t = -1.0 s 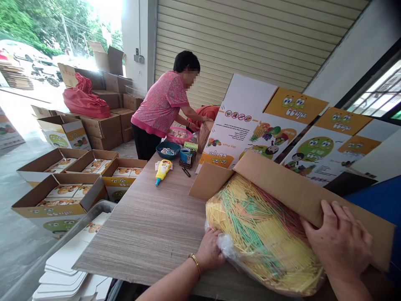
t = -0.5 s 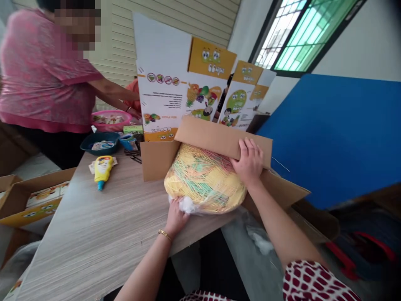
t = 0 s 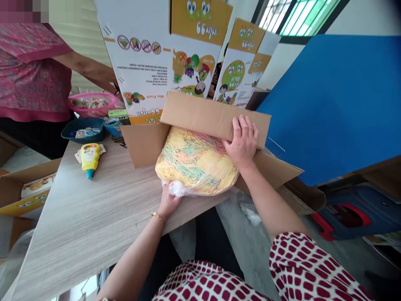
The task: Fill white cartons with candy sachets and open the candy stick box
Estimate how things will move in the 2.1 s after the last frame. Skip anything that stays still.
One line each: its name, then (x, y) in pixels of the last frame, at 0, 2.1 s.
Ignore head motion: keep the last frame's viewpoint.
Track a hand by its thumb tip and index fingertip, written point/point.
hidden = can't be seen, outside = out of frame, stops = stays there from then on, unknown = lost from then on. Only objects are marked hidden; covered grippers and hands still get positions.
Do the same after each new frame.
left hand: (180, 189)/(181, 185) (199, 191)/(196, 192)
right hand: (225, 137)/(233, 116) (193, 196)/(188, 208)

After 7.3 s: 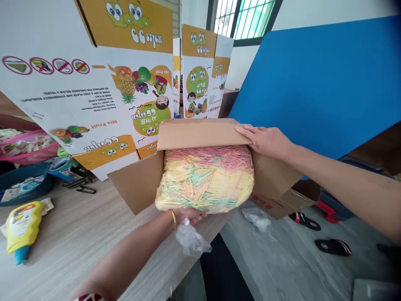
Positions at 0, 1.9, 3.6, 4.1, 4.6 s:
clear plastic bag of colorful candy sticks: hidden (196, 177) (199, 168) (200, 164) (202, 173)
brown cardboard box: (206, 159) hidden (206, 150) stops

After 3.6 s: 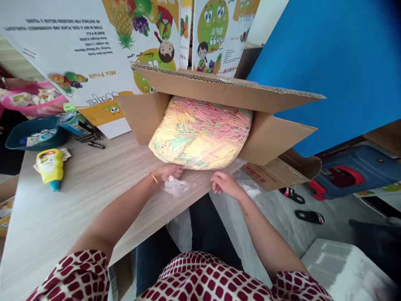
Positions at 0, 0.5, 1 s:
left hand: (187, 168)/(182, 172) (191, 155)/(187, 158) unknown
right hand: (212, 177)/(210, 180) (198, 143)/(193, 153) (189, 177)/(185, 177)

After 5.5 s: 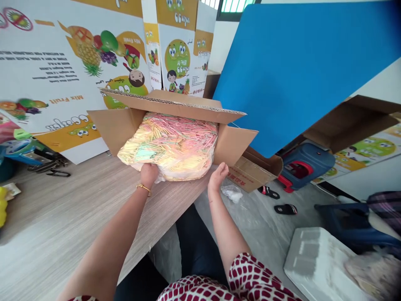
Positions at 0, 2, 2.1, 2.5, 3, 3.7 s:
right hand: (222, 161)/(222, 161) (161, 199)/(157, 194) (163, 199)/(159, 196) (161, 206)/(160, 203) (165, 210)/(160, 208) (163, 198)/(158, 190)

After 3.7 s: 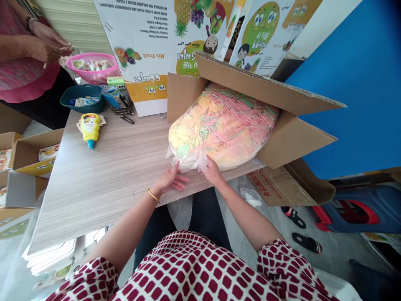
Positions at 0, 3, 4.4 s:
left hand: (182, 162)/(186, 174) (208, 160)/(210, 159) unknown
right hand: (199, 166)/(197, 159) (204, 168)/(208, 167) (211, 171)/(209, 173)

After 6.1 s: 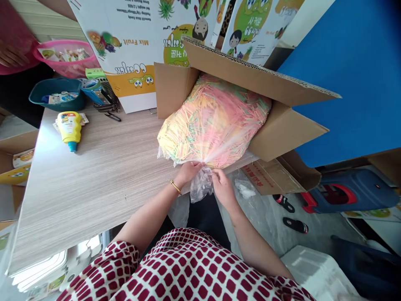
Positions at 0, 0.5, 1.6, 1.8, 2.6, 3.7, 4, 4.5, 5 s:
clear plastic bag of colorful candy sticks: (214, 123) (213, 124) (211, 130) (208, 131) (212, 128) (214, 124) (216, 124) (215, 125) (212, 125)
right hand: (210, 173)/(207, 173) (200, 173)/(198, 172) (199, 165)/(193, 171) unknown

